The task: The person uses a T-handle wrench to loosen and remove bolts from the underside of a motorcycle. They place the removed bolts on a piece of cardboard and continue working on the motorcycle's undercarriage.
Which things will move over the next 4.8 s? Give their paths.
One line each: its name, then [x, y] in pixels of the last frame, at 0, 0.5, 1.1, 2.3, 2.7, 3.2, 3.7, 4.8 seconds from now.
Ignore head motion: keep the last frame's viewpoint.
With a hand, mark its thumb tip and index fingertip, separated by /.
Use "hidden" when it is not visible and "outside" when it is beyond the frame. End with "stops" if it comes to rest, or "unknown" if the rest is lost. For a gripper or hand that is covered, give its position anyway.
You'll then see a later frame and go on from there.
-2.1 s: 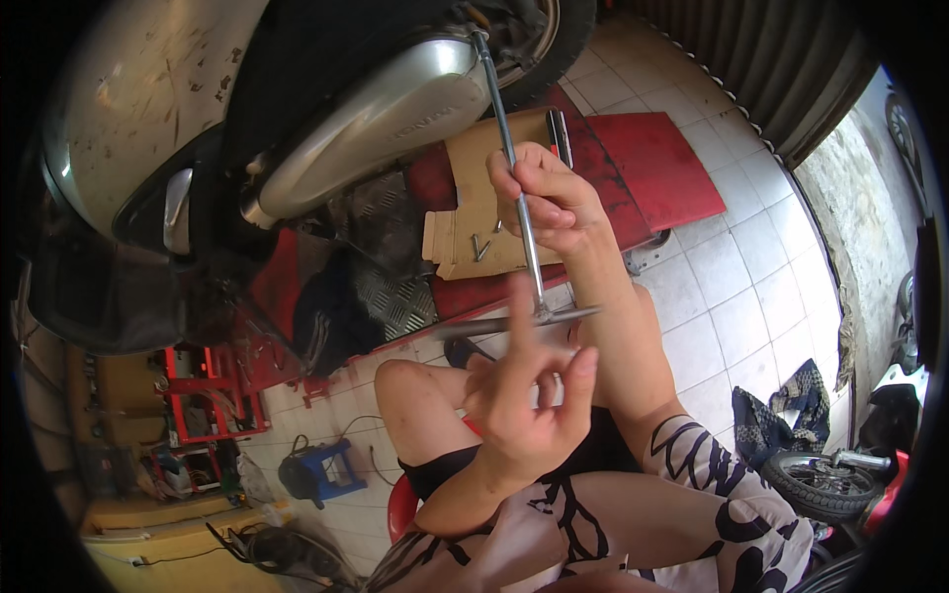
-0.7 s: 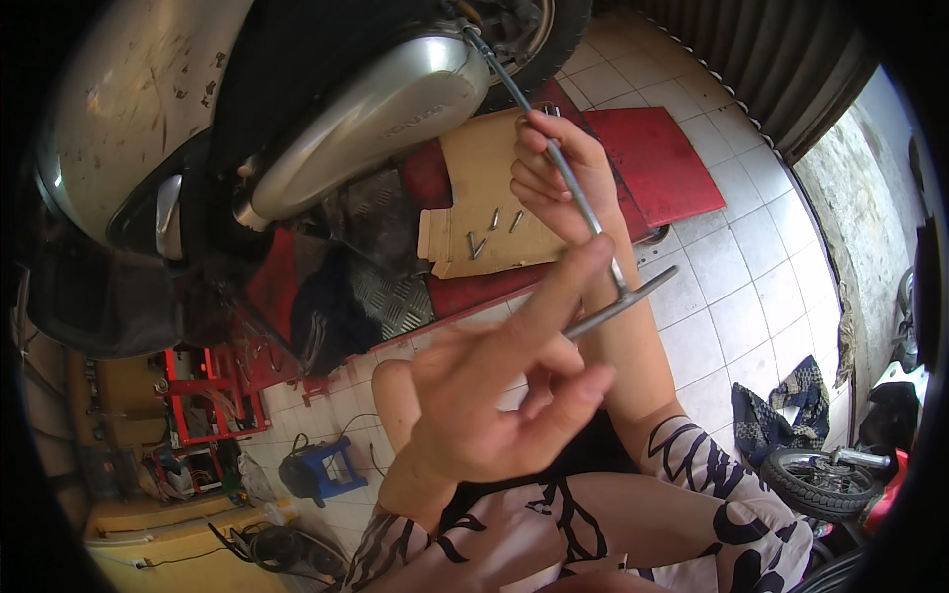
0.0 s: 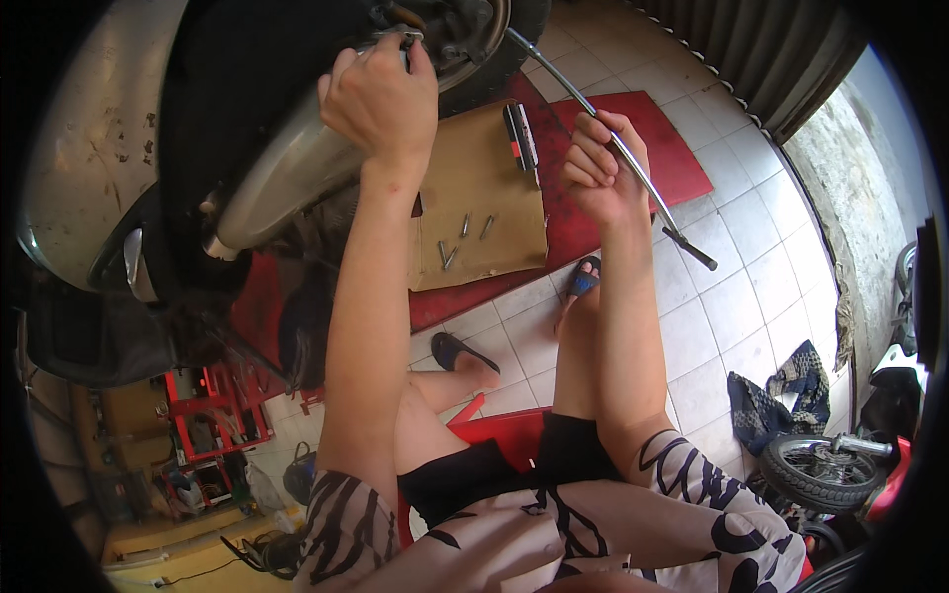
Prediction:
metal T-handle wrench: [615, 141] [605, 143] hidden [583, 168] [383, 235] [307, 255] [318, 230] [280, 271]
left hand: [414, 47]/[400, 43] [427, 35]/[405, 31] [425, 40]/[396, 39] [502, 277]/[494, 259] [469, 428]/[469, 397] [387, 420]/[365, 408] [401, 401]/[380, 400] [346, 469]/[399, 433]

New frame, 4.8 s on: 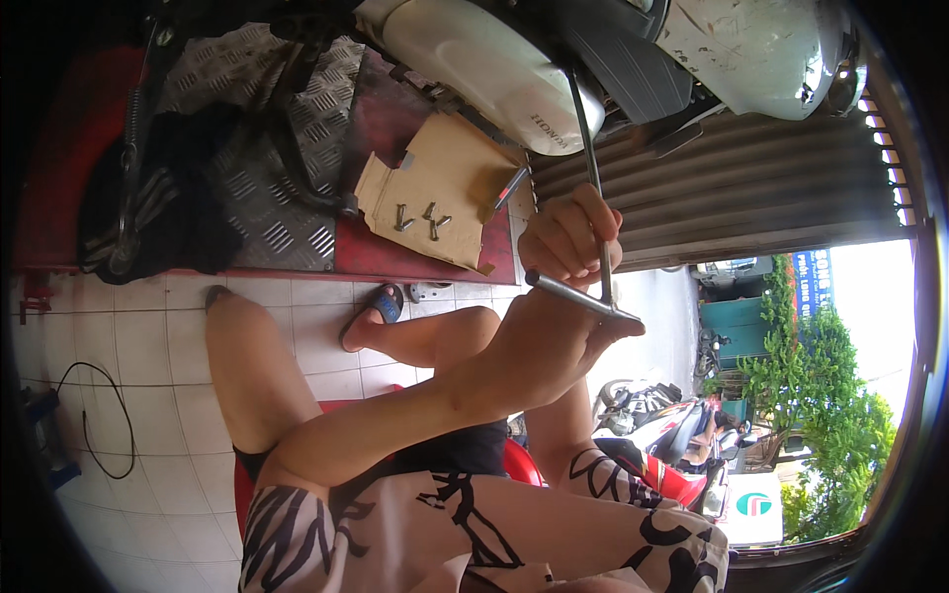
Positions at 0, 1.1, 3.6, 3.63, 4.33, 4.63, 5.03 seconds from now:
metal T-handle wrench: [593, 181] [587, 185] [560, 197] [565, 196] [562, 185] [526, 171] [567, 194]
left hand: [639, 334]/[610, 326] [595, 360]/[661, 272] [532, 354]/[534, 287] [540, 355]/[546, 286] [523, 351]/[544, 286] [514, 317]/[512, 260] [527, 312]/[515, 283]
right hand: [630, 214]/[606, 237] [614, 177]/[604, 203] [564, 151]/[556, 146] [564, 151]/[555, 144] [565, 139]/[554, 126] [564, 140]/[555, 127] [586, 173]/[568, 194]

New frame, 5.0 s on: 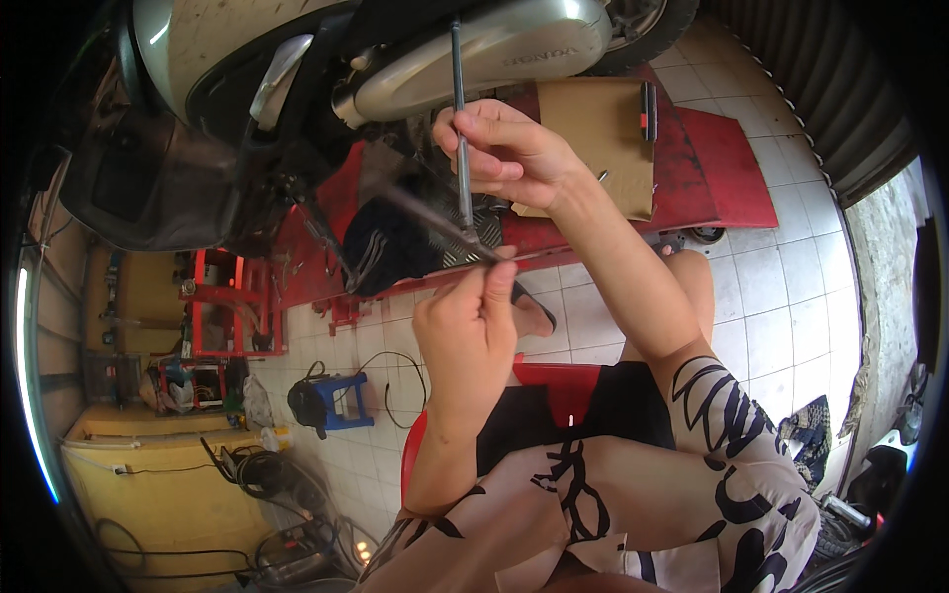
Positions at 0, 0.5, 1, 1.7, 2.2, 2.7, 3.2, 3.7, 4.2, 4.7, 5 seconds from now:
metal T-handle wrench: [463, 145] [466, 140] [457, 139] [601, 122] [690, 126] [619, 123] [494, 142] [470, 140] [412, 145] [433, 147] [467, 141]
left hand: [508, 267]/[500, 241] [570, 320]/[550, 250] [559, 305]/[521, 233] [440, 117]/[430, 110] [448, 23]/[436, 26] [442, 33]/[433, 28] [509, 278]/[503, 230] [450, 258]/[443, 240] [436, 265]/[460, 263] [514, 304]/[493, 248] [346, 266]/[355, 234]
right hand: [464, 112]/[452, 150] [465, 90]/[447, 133] [460, 87]/[440, 130] [576, 90]/[588, 123] [672, 76]/[670, 106] [598, 84]/[605, 125] [483, 95]/[484, 137] [472, 91]/[449, 127] [421, 140]/[388, 149] [438, 111]/[424, 143] [452, 114]/[454, 147]

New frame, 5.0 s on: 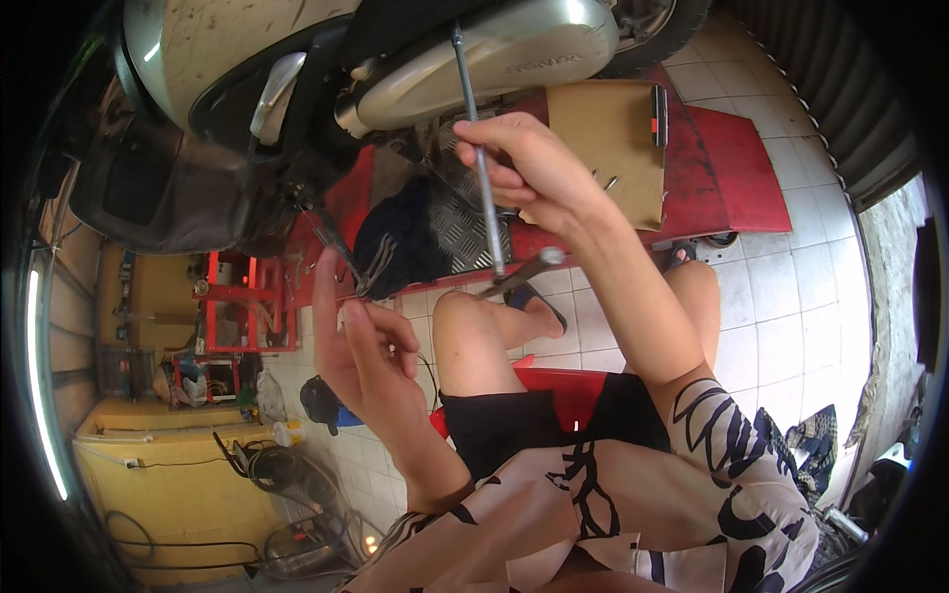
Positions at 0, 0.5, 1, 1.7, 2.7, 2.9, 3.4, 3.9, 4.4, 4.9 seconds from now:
metal T-handle wrench: [479, 156] [659, 136] [649, 141] [601, 148] [424, 188] [421, 183] [378, 187] [372, 180] [378, 195] [401, 189]
left hand: [355, 295]/[364, 257] [448, 43]/[440, 40] [443, 29]/[436, 34] [565, 222]/[567, 204] [421, 312]/[417, 291] [418, 308]/[413, 288] [350, 311]/[353, 273] [402, 275]/[383, 298] [386, 269]/[467, 263] [524, 322]/[464, 259]
right hand: [462, 127]/[465, 163] [641, 121]/[662, 157] [632, 131]/[652, 169] [587, 148]/[610, 183] [411, 146]/[418, 185] [410, 141]/[417, 180] [379, 128]/[372, 168] [377, 138]/[369, 177] [392, 192]/[403, 223] [399, 146]/[410, 173]

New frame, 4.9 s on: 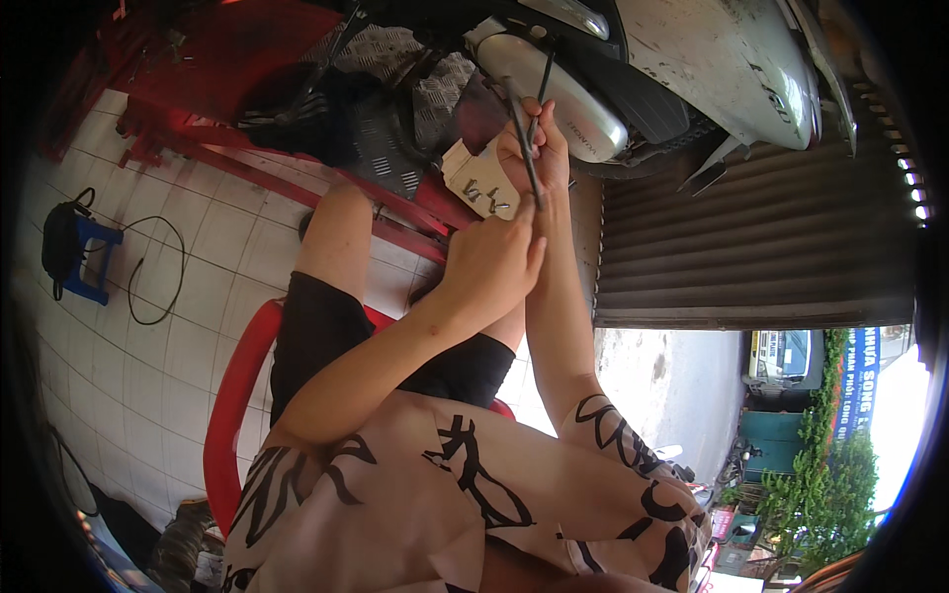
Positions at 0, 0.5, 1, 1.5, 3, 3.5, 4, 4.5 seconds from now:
left hand: [539, 241]/[522, 182] [575, 229]/[566, 156] [549, 235]/[527, 163] [580, 260]/[574, 189] [512, 213]/[504, 170] [559, 237]/[547, 170] [532, 215]/[515, 148] [559, 254]/[563, 194]
right hand: [554, 103]/[541, 117] [551, 98]/[537, 111] [561, 97]/[547, 106] [555, 94]/[539, 97] [566, 89]/[542, 103] [548, 87]/[529, 102] [558, 88]/[537, 98] [568, 84]/[550, 92]

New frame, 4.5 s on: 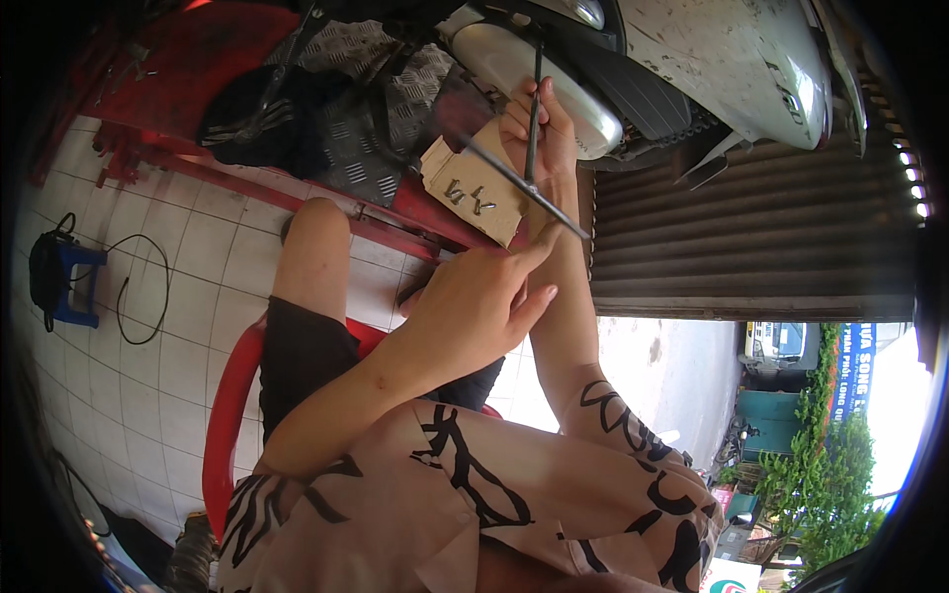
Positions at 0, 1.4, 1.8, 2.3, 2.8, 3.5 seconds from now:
metal T-handle wrench: [534, 119] [549, 110] [540, 116] [551, 99] [513, 106] [554, 334]
left hand: [542, 283]/[547, 213] [572, 231]/[549, 153] [541, 259]/[531, 213] [539, 211]/[550, 162] [515, 158]/[490, 184] [527, 40]/[515, 32]
right hand: [553, 78]/[533, 88] [557, 77]/[551, 84] [557, 73]/[548, 78] [561, 61]/[552, 67] [523, 85]/[511, 106] [555, 348]/[544, 372]

